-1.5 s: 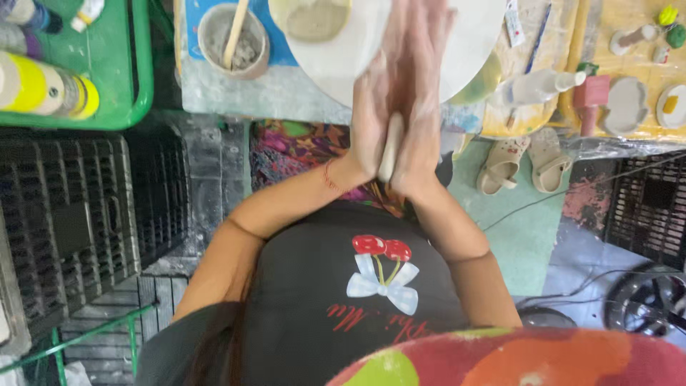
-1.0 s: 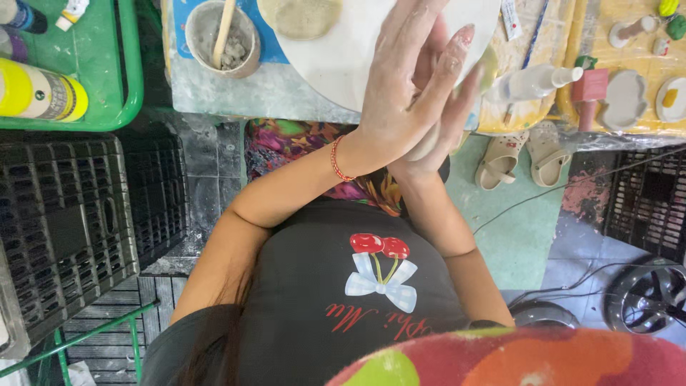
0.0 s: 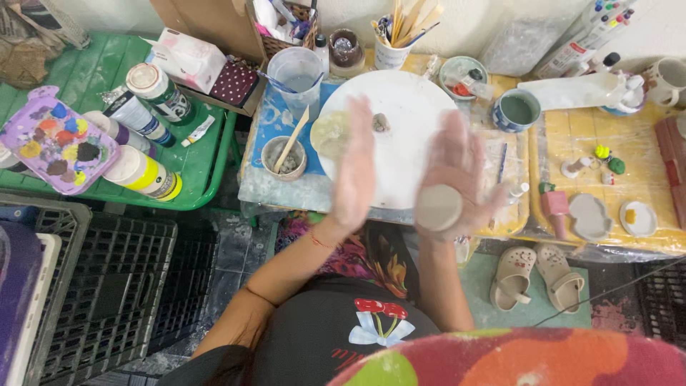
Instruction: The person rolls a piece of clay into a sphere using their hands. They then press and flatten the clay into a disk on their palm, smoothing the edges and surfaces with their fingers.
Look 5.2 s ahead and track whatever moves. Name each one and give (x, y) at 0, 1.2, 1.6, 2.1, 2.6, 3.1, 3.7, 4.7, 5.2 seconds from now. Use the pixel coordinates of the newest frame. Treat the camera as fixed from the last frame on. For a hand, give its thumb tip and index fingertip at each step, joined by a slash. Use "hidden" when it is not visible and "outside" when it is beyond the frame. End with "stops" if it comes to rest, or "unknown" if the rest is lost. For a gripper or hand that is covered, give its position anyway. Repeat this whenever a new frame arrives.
grey clay disk: (438, 208) (405, 168) (396, 191) (386, 184) (377, 177) (375, 180) (375, 169) (374, 141) hidden
left hand: (350, 146)/(352, 102) (334, 92)/(366, 47) (394, 165)/(413, 81) (377, 145)/(422, 88) (370, 135)/(402, 67) (371, 143)/(400, 75) (337, 112)/(381, 69) (354, 106)/(392, 65) (376, 117)/(401, 64)
right hand: (502, 189)/(473, 138) (438, 141)/(412, 86) (410, 175)/(469, 114) (380, 165)/(424, 94) (393, 145)/(425, 82) (388, 154)/(431, 94) (397, 142)/(411, 81) (462, 156)/(459, 106) (471, 146)/(496, 94)

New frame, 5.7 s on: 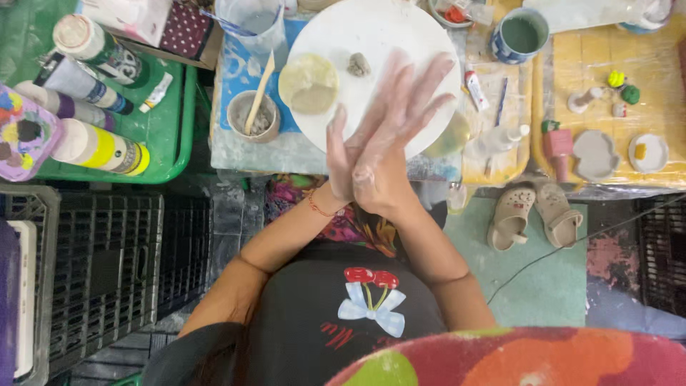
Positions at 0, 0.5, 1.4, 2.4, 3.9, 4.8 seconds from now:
grey clay disk: hidden hidden hidden hidden (346, 152) (355, 166)
left hand: (343, 109)/(389, 65) (341, 124)/(381, 74) (343, 119)/(382, 84) (285, 126)/(327, 38) (316, 111)/(360, 80) (334, 118)/(380, 95)
right hand: (368, 152)/(407, 107) (357, 156)/(393, 97) (380, 112)/(398, 72) (332, 166)/(382, 97) (352, 176)/(363, 147) (384, 152)/(432, 105)

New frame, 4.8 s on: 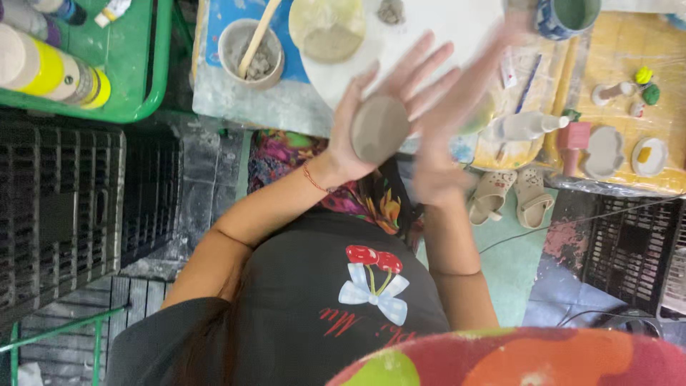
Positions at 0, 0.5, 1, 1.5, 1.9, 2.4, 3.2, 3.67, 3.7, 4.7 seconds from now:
grey clay disk: (379, 129) (354, 109) (367, 146) (383, 148) (382, 136) (357, 107) (414, 102) (430, 138) (432, 134) (397, 130)
left hand: (365, 65)/(421, 39) (349, 74)/(390, 15) (370, 96)/(397, 41) (376, 99)/(404, 37) (356, 87)/(397, 32) (326, 65)/(384, 19) (340, 63)/(399, 34) (378, 84)/(435, 48) (379, 91)/(430, 52) (365, 85)/(413, 41)
right hand: (424, 118)/(485, 62) (383, 161)/(456, 81) (363, 180)/(428, 98) (336, 189)/(370, 108) (339, 159)/(394, 81) (349, 166)/(414, 84) (414, 118)/(421, 108) (471, 125)/(510, 68) (452, 123)/(476, 62) (389, 101)/(437, 46)

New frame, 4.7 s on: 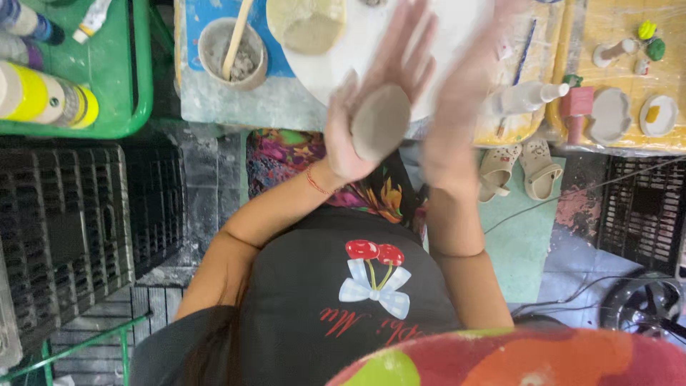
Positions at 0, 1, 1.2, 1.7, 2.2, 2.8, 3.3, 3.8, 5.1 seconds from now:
grey clay disk: (381, 122) (362, 141) (338, 105) (355, 104) (373, 102) (344, 83) (337, 65) (376, 132) (353, 121)
left hand: (342, 78)/(391, 25) (327, 91)/(372, 25) (283, 73)/(321, 12) (329, 80)/(380, 19) (312, 49)/(377, 5) (306, 28)/outside (294, 36)/(362, 4) (316, 66)/outside (281, 51)/outside
right hand: (371, 93)/(416, 29) (352, 126)/(376, 61) (364, 131)/(416, 65) (368, 119)/(425, 63) (373, 171)/(427, 85) (333, 181)/(359, 87) (338, 169)/(372, 79) (375, 113)/(438, 39) (376, 112)/(382, 89)

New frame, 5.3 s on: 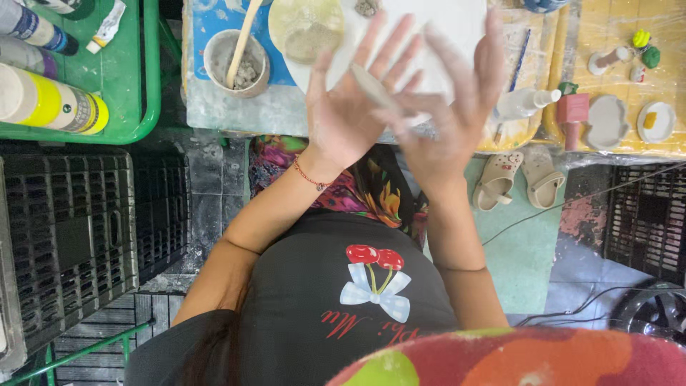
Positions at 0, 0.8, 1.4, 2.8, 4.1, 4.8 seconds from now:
grey clay disk: (377, 91) (461, 127) (377, 140) (383, 109) (387, 123) (375, 131)
left hand: (319, 42)/(378, 4) (309, 72)/(340, 23) (372, 99)/(399, 43) (334, 47)/(402, 15) (377, 92)/(413, 57) (361, 86)/(395, 53)
right hand: (367, 113)/(393, 100) (455, 93)/(463, 11) (429, 101)/(469, 39) (393, 113)/(418, 94) (430, 74)/(487, 19) (390, 99)/(434, 34)

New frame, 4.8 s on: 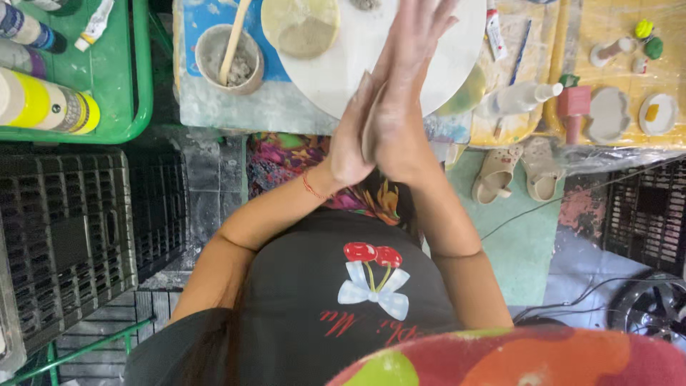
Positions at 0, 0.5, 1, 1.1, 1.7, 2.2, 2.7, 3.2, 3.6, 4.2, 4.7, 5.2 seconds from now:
grey clay disk: (372, 123) (388, 119) (364, 112) (363, 111) (358, 100) (398, 80) hidden hidden hidden (404, 81) (391, 90) (389, 101)
left hand: (356, 76)/(392, 39) (357, 87)/(388, 46) (324, 71)/(375, 33) (323, 68)/(383, 53) (286, 42)/outside (314, 34)/outside (355, 56)/(419, 30) (360, 66)/(399, 35) (372, 61)/(431, 51) (390, 103)/(407, 48) (373, 73)/(396, 34) (350, 35)/(422, 3)
right hand: (386, 90)/(434, 19) (449, 80)/(500, 26) (433, 62)/(490, 9) (400, 72)/(463, 9) (384, 102)/(403, 75) (426, 91)/(476, 39) (415, 94)/(501, 53) (368, 77)/(401, 9) (402, 90)/(447, 22) (437, 84)/(456, 27) (435, 79)/(448, 42) (390, 149)/(418, 98)

